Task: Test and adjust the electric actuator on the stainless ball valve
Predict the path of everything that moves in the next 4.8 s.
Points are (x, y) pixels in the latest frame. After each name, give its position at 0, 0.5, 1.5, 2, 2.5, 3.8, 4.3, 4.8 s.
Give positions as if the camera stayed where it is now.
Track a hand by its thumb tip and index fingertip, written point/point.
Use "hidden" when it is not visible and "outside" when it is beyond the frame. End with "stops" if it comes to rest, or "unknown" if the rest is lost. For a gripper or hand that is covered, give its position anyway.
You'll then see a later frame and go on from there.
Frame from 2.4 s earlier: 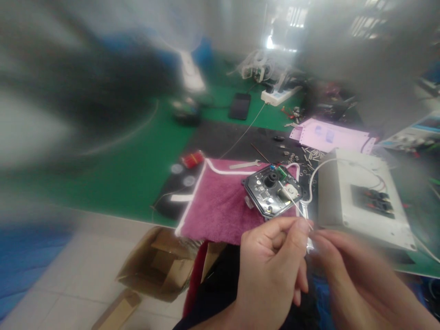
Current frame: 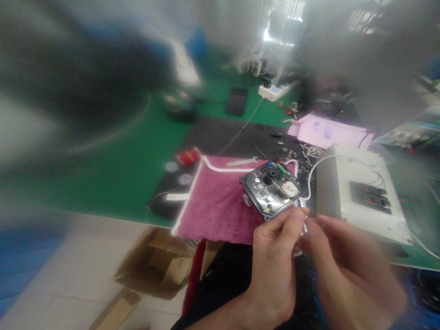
thin metal hex key: (285, 195) (285, 195) (287, 196) (289, 196) (289, 196) (291, 199) (287, 207) (296, 209)
left hand: (299, 212)/(307, 213) (297, 211)/(308, 216) (298, 211)/(310, 214) (301, 212)/(314, 219) (302, 211)/(312, 217) (302, 212)/(314, 222) (300, 221)/(310, 233) (281, 218)/(245, 167)
right hand: (310, 221)/(317, 219) (312, 220)/(319, 220) (314, 224)/(320, 221) (316, 226)/(314, 228) (313, 223)/(317, 215) (317, 223)/(321, 219) (307, 227)/(310, 228) (311, 234)/(317, 235)

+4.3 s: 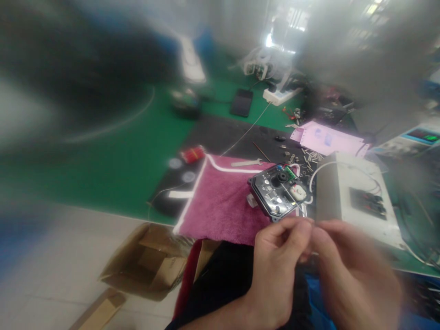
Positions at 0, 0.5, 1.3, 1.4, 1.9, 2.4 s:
black electric actuator on stainless ball valve: (278, 192) (279, 191) (285, 179) (292, 184) (308, 185) (306, 181)
thin metal hex key: (292, 209) (302, 212) hidden hidden hidden (297, 232)
left hand: (307, 223)/(316, 235) (287, 219)/(254, 168) (304, 197)/(263, 167) (309, 204)/(271, 172) (299, 217)/(293, 184) (309, 181)/(296, 167)
right hand: (313, 229)/(316, 230) (318, 235)/(325, 237) (292, 232)/(290, 227) (296, 229)/(290, 226) (290, 218)/(314, 185) (321, 176)/(312, 167)

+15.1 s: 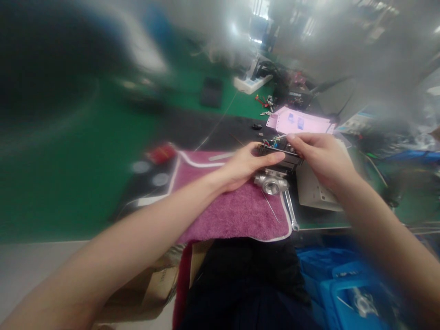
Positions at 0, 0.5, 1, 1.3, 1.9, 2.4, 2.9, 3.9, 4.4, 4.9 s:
black electric actuator on stainless ball valve: (276, 161) (277, 160) (287, 170) (286, 175) (269, 180) (269, 180) (265, 180) (270, 174) stops
left hand: (287, 156)/(284, 150) (285, 150)/(284, 151) (277, 168)/(285, 146) (274, 164)/(281, 151) (248, 209)/(277, 154) (247, 209)/(277, 155) (243, 209)/(276, 153) (245, 193)/(276, 146) stops
right hand: (286, 137)/(283, 146) (285, 136)/(283, 152) (294, 195)/(313, 164) (288, 192)/(307, 170) (377, 156)/(372, 153) (340, 151)/(338, 152) stops

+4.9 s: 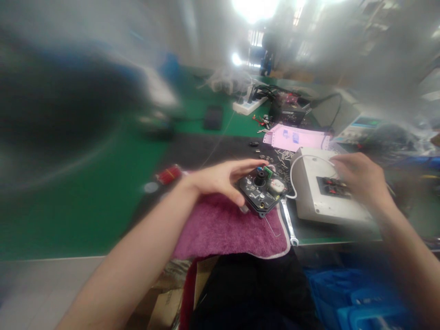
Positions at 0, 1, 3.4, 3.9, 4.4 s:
thin metal hex key: (272, 227) (272, 227) hidden hidden (323, 188)
left hand: (240, 209)/(268, 164) (243, 209)/(270, 164) (258, 193)/(256, 178) (261, 189)/(263, 185) (262, 190)/(264, 183)

